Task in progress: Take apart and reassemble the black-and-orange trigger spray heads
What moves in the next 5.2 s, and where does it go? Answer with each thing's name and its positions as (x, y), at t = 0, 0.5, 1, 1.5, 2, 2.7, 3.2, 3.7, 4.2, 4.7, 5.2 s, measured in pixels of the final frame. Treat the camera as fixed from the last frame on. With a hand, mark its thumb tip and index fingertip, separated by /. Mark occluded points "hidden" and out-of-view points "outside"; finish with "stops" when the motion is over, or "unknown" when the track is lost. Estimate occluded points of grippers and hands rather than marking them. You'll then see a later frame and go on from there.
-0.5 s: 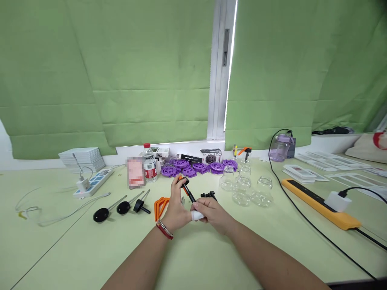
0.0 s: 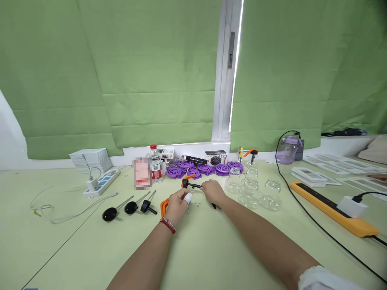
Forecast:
black spray head with metal tube: (146, 206) (146, 206) (146, 206) hidden hidden (150, 190) (158, 188) (184, 196) (191, 202) (194, 205) (193, 204)
orange trigger lever: (166, 203) (166, 203) (166, 203) (166, 203) (166, 203) (173, 204) (186, 204) (210, 203) (236, 202) (231, 205) (231, 204)
left hand: (190, 195)/(191, 197) (188, 195)/(188, 202) (171, 191)/(170, 196) (156, 197)/(154, 194) (156, 200)/(155, 196) (156, 196)/(154, 188) (161, 188)/(160, 182) (190, 196)/(190, 190) (196, 202)/(197, 204) (198, 203)/(200, 206) (198, 203)/(200, 206)
right hand: (201, 188)/(204, 191) (198, 191)/(200, 192) (200, 191)/(200, 190) (198, 203)/(197, 207) (187, 207)/(183, 206) (182, 202)/(177, 205) (187, 205)/(182, 202) (203, 198)/(203, 191) (216, 191)/(215, 190) (213, 196)/(215, 195) (216, 192)/(216, 196)

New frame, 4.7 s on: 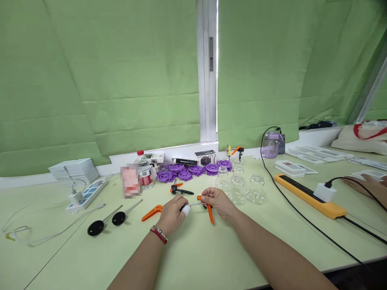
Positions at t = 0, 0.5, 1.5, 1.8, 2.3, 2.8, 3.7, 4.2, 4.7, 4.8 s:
orange trigger lever: (208, 205) (208, 204) (199, 203) (198, 203) (198, 203) (197, 204) stops
left hand: (187, 205)/(189, 208) (187, 206)/(189, 208) (189, 203)/(184, 199) (190, 208)/(184, 201) (192, 209)/(188, 201) (192, 209)/(190, 202) (195, 210)/(191, 204) (195, 211)/(193, 205) (193, 217)/(192, 200) (193, 217)/(192, 199)
right hand: (201, 197)/(203, 196) (204, 193)/(204, 196) (199, 204)/(195, 202) (200, 204)/(194, 203) (198, 205)/(194, 203) (198, 205)/(194, 203) (197, 206)/(192, 204) stops

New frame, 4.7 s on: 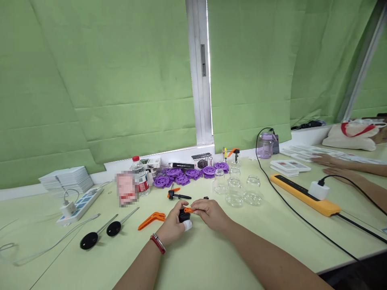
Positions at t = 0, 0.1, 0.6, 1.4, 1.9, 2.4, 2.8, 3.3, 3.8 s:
black spray head with metal tube: (184, 216) (184, 216) (186, 216) (180, 212) (165, 204) (166, 205) (174, 209) (183, 220) (188, 218)
orange trigger lever: (190, 210) (190, 210) (187, 213) (185, 206) (169, 197) (170, 198) (180, 202) (185, 206) (190, 211)
thin metal spring: hidden hidden hidden hidden (178, 213) (180, 220) (179, 239) (182, 220) (185, 202)
left hand: (191, 223)/(190, 206) (191, 224)/(190, 205) (195, 225)/(190, 202) (178, 201)/(184, 200) (162, 197)/(166, 195) (163, 197)/(167, 196) (173, 200)/(178, 200) (184, 207)/(189, 209) (184, 206)/(192, 210)
right hand: (196, 212)/(189, 213) (196, 211)/(188, 212) (194, 213)/(186, 215) (192, 213)/(185, 201) (183, 232)/(173, 223) (185, 239)/(177, 238) (180, 261)/(182, 264) (186, 214)/(180, 214) (186, 196)/(185, 195)

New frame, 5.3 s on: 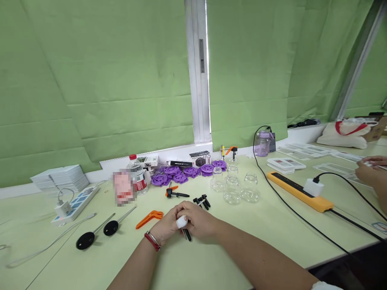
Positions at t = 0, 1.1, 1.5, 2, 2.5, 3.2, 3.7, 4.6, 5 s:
black spray head with metal tube: (184, 228) (168, 205) (169, 205) (170, 205) (172, 206) (173, 204) (173, 202) (173, 200) (176, 195)
orange trigger lever: hidden (166, 194) (167, 195) (168, 193) (171, 193) (173, 192) (174, 192) (175, 193) (178, 196)
thin metal spring: (184, 234) (171, 210) (172, 211) (173, 209) (175, 211) hidden hidden hidden hidden
black plastic nozzle tube: (206, 201) (206, 197) (208, 196) (192, 198) (188, 209) (187, 205) (186, 205) (183, 209) (187, 214)
left hand: (189, 217)/(194, 209) (171, 197)/(169, 200) (172, 198)/(170, 199) (172, 197)/(172, 198) (176, 200)/(176, 199) (175, 198)/(177, 199) (181, 201)/(178, 200) (180, 204)/(171, 193) (192, 222)/(175, 186)
right hand: (185, 224)/(177, 223) (212, 203)/(207, 196) (214, 202)/(209, 198) (195, 203)/(191, 200) (189, 205)/(193, 211) (191, 202)/(191, 209) (190, 203)/(190, 209) (183, 209)/(179, 210) (185, 205)/(180, 211)

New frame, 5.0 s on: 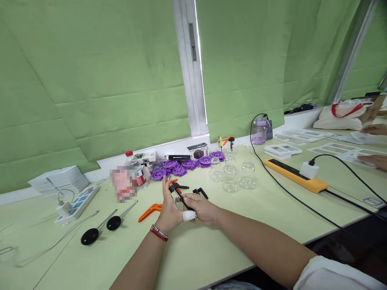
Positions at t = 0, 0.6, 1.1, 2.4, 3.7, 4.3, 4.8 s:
black spray head with metal tube: (174, 188) (179, 187) (178, 189) (180, 193) (183, 220) stops
orange trigger lever: (176, 188) (178, 193) (180, 197) hidden (171, 229) stops
black plastic nozzle tube: (186, 205) (189, 209) (190, 211) (186, 211) (180, 212) stops
left hand: (191, 212)/(173, 179) (192, 215)/(178, 179) (194, 217)/(180, 180) (189, 217)/(183, 183) (182, 207)/(190, 204) (181, 205)/(190, 203) (182, 207)/(190, 206)
right hand: (183, 197)/(179, 203) (184, 198)/(184, 208) (183, 199)/(182, 208) (187, 191)/(181, 206) (194, 208)/(193, 209) (183, 207)/(182, 207) (183, 214)/(182, 212)

